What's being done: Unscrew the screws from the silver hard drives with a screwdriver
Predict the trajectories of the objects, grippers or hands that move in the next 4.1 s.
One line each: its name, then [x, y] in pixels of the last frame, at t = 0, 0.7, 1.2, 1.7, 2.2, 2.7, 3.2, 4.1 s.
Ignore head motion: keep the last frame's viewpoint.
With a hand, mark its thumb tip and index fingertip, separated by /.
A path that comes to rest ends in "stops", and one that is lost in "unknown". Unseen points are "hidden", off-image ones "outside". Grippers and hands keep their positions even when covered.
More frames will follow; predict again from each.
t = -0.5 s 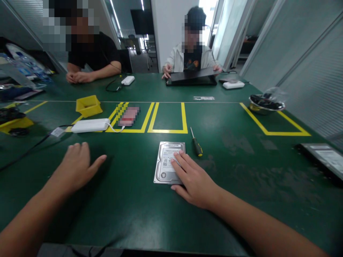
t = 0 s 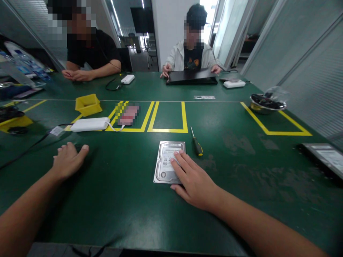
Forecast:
small silver screw: hidden hidden hidden [75, 152] [101, 149] [129, 146] [160, 142] [160, 144]
left hand: [88, 144]/[76, 148] [62, 147]/[63, 148] [75, 157]/[73, 156] [73, 154]/[71, 153] [76, 140]/[81, 139] [158, 140]/[161, 143] [158, 144]/[160, 145] [158, 145]/[159, 144]

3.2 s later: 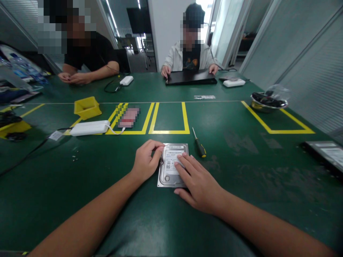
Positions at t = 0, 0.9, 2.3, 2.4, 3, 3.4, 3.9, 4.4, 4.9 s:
silver hard drive: [173, 165] [174, 169] [175, 175] stops
right hand: [176, 191]/[174, 165] [175, 197]/[175, 170] [177, 204]/[175, 176] unknown

